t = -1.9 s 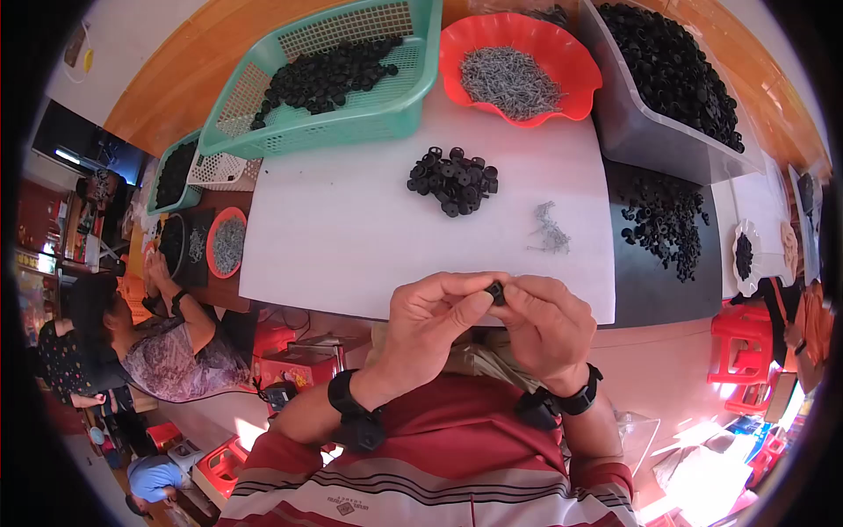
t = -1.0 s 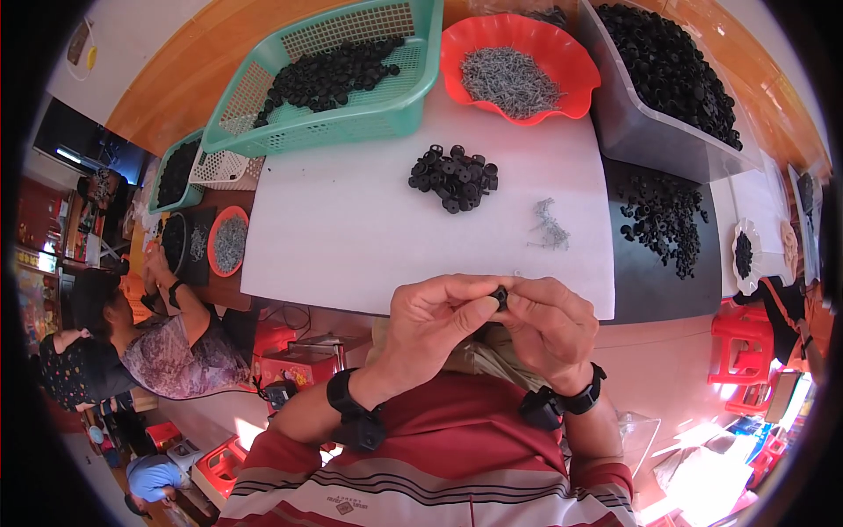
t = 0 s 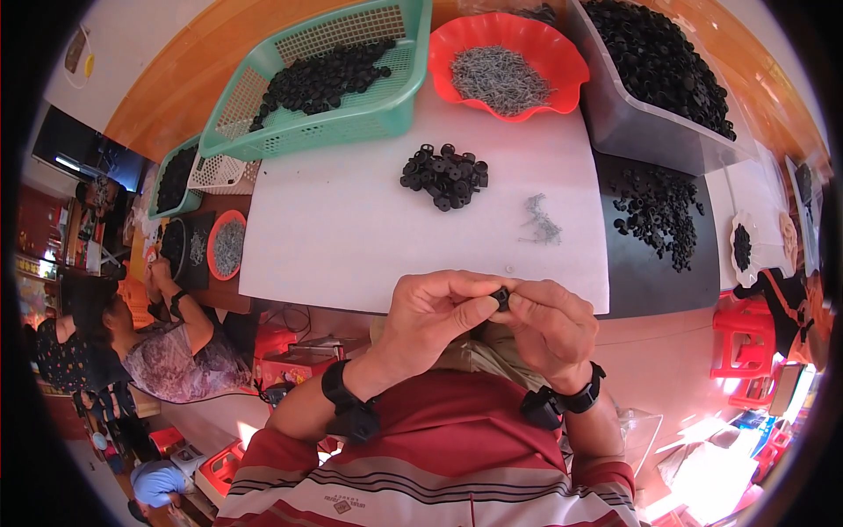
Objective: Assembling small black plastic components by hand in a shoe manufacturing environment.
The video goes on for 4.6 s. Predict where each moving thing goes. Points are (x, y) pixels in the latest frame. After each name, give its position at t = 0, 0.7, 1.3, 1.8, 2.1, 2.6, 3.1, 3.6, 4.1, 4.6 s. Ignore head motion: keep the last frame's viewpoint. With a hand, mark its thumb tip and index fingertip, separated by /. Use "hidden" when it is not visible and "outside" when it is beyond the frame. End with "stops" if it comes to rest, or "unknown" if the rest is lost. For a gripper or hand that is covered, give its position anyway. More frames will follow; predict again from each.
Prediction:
assembled round black plastic component: (501, 299) (502, 298) (507, 300) (464, 269) (380, 218) hidden hidden hidden hidden hidden
small black plastic insert: hidden hidden hidden hidden hidden hidden hidden hidden (403, 208) (429, 240)
left hand: (484, 306)/(500, 286) (491, 304)/(503, 288) (497, 306)/(508, 290) (458, 281)/(463, 265) (378, 226)/(376, 211) (289, 91)/(285, 81) (368, 177)/(365, 159) (411, 190)/(409, 168) (401, 215)/(401, 203) (427, 247)/(429, 236)
right hand: (499, 307)/(511, 302) (513, 304)/(513, 297) (513, 308)/(516, 304) (515, 300)/(527, 291) (568, 250)/(577, 246) (566, 251)/(574, 247) (561, 251)/(568, 245) (562, 273)/(569, 269) (557, 265)/(561, 259) (547, 240)/(535, 235)

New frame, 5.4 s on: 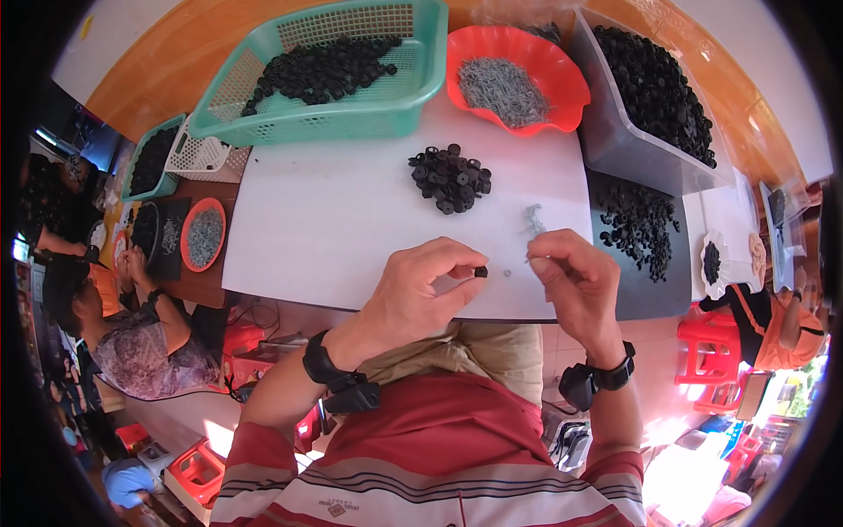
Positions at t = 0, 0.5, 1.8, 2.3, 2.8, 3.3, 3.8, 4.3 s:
small black plastic insert: (481, 271) (503, 293) (504, 306) (500, 280) (504, 266) (510, 272) (525, 270) (525, 271)
thin metal spring: (528, 258) (506, 277) hidden hidden hidden (502, 264) (515, 265) (515, 265)
left hand: (474, 284)/(479, 264) (498, 304)/(492, 268) (498, 311)/(499, 280) (487, 278)/(498, 265) (486, 265)/(495, 253) (491, 270)/(494, 250) (432, 208)/(430, 187) (429, 217)/(431, 204)
right hand: (534, 264)/(531, 253) (514, 288)/(509, 277) (503, 318)/(498, 287) (493, 291)/(506, 269) (497, 277)/(513, 253) (504, 278)/(521, 254) (520, 277)/(533, 256) (518, 279)/(533, 257)

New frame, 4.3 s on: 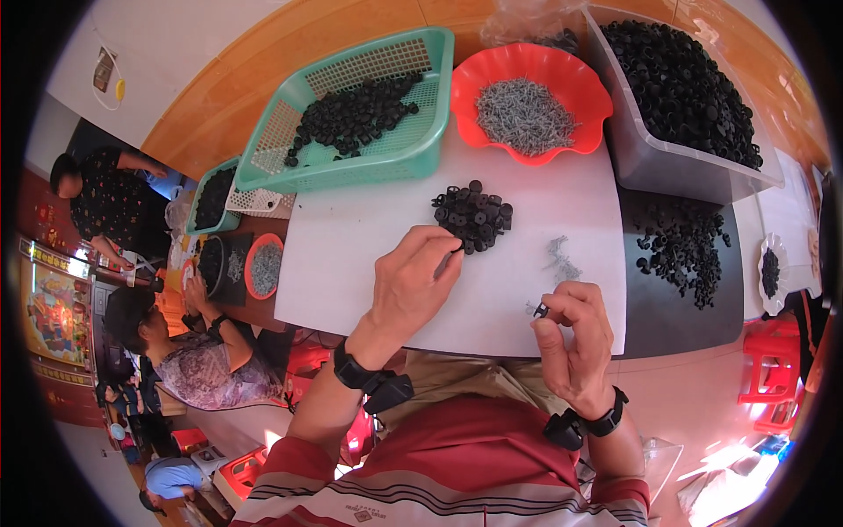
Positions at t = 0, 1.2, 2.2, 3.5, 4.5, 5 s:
small black plastic insert: (541, 311) (533, 311) (489, 305) (494, 310) (498, 315) (499, 315)
thin metal spring: (531, 306) (523, 306) (480, 301) hidden hidden hidden
round black plastic cap: (460, 246) (444, 266) (474, 295) (485, 305) (492, 309) (493, 309)
left hand: (455, 256)/(455, 244) (433, 271)/(442, 255) (453, 295)/(470, 279) (472, 312)/(482, 295) (480, 317)/(490, 296) (483, 317)/(493, 297)
right hand: (536, 319)/(548, 297) (530, 318)/(539, 298) (488, 316)/(494, 294) (493, 318)/(493, 293) (499, 323)/(501, 299) (500, 324)/(501, 300)

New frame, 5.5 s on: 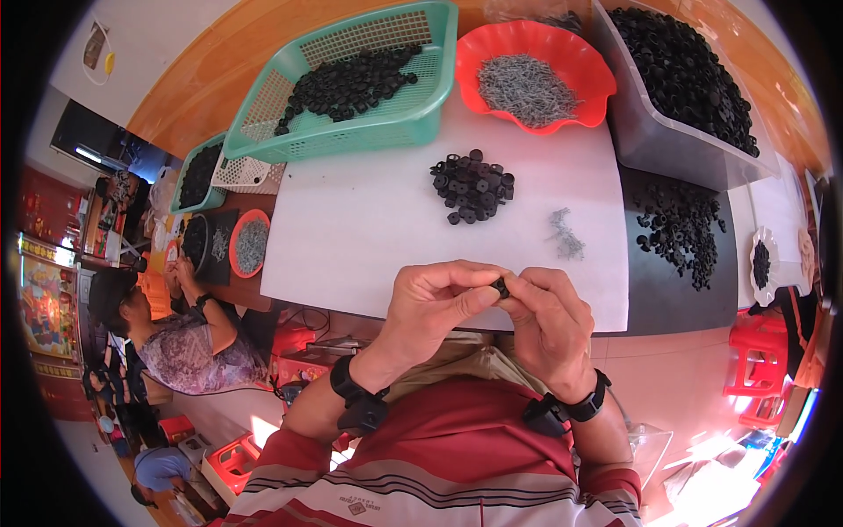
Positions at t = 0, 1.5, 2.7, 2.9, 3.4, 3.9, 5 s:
left hand: (487, 295)/(499, 274) (317, 133)/(312, 123) (402, 453)/(419, 450) (447, 242)/(445, 217) (451, 230)/(450, 216) (455, 245)/(460, 234) (463, 252)/(467, 241)
right hand: (504, 298)/(509, 274) (540, 301)/(547, 293) (569, 291)/(576, 283) (583, 300)/(593, 292) unknown

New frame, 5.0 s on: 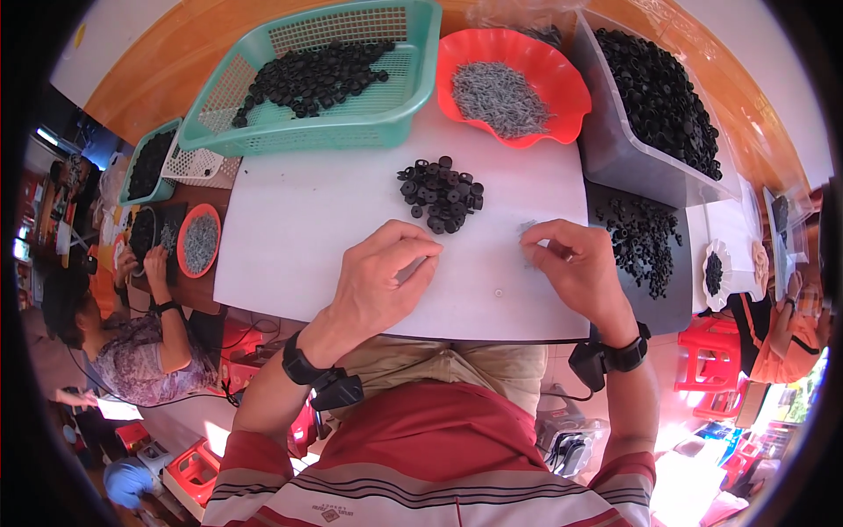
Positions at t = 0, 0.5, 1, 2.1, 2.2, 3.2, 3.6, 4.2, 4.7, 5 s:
thin metal spring: hidden hidden hidden hidden hidden (533, 260) (528, 263) (524, 258) (518, 284) (522, 302)
right hand: (533, 251)/(529, 242) (547, 230)/(547, 223) (557, 248)/(543, 235) (537, 275)/(532, 262) (538, 273)/(531, 259) (543, 265)/(547, 254) (538, 264)/(545, 255) (538, 264)/(542, 262) (524, 296)/(529, 278) (520, 308)/(528, 294)

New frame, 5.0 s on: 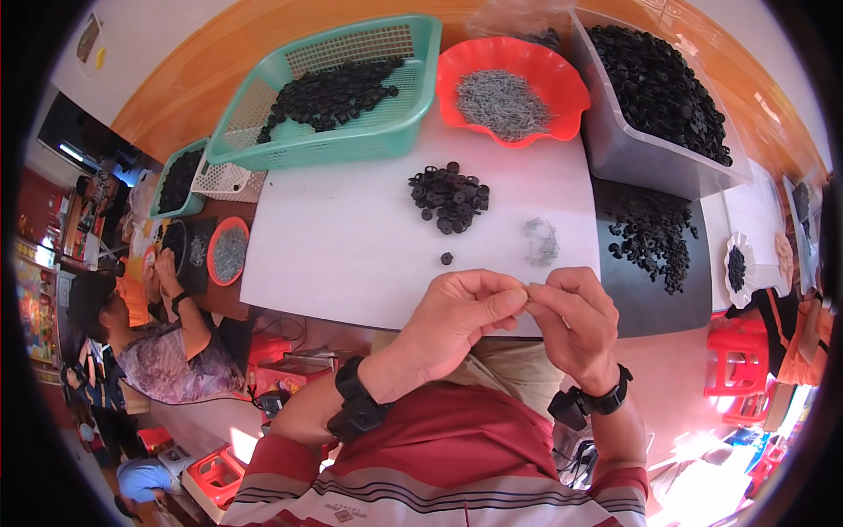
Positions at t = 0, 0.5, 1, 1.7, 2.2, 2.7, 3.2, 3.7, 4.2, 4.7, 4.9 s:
small black plastic insert: (447, 258) (447, 258) (470, 278) (492, 298) (493, 305) (500, 318) (514, 300) (528, 280) (555, 275) stops
thin metal spring: (527, 295) (529, 304) (505, 293) (502, 295) (506, 293) (510, 290) (515, 288) (529, 278) (543, 269) stops
left hand: (512, 293)/(520, 290) (449, 274)/(443, 254) (469, 285)/(466, 263) (488, 305)/(495, 286) (492, 314)/(496, 291) (497, 326)/(504, 294) (502, 294)/(513, 278) (508, 275)/(520, 261) (487, 228)/(492, 205) (475, 216)/(485, 208) (473, 236)/(479, 226)
right hand: (526, 302)/(530, 286) (532, 310)/(538, 299) (513, 304)/(514, 293) (508, 309)/(507, 300) (511, 318)/(507, 301) (500, 329)/(500, 301) (509, 304)/(519, 285) (520, 289)/(533, 266) (539, 287)/(556, 265) stops

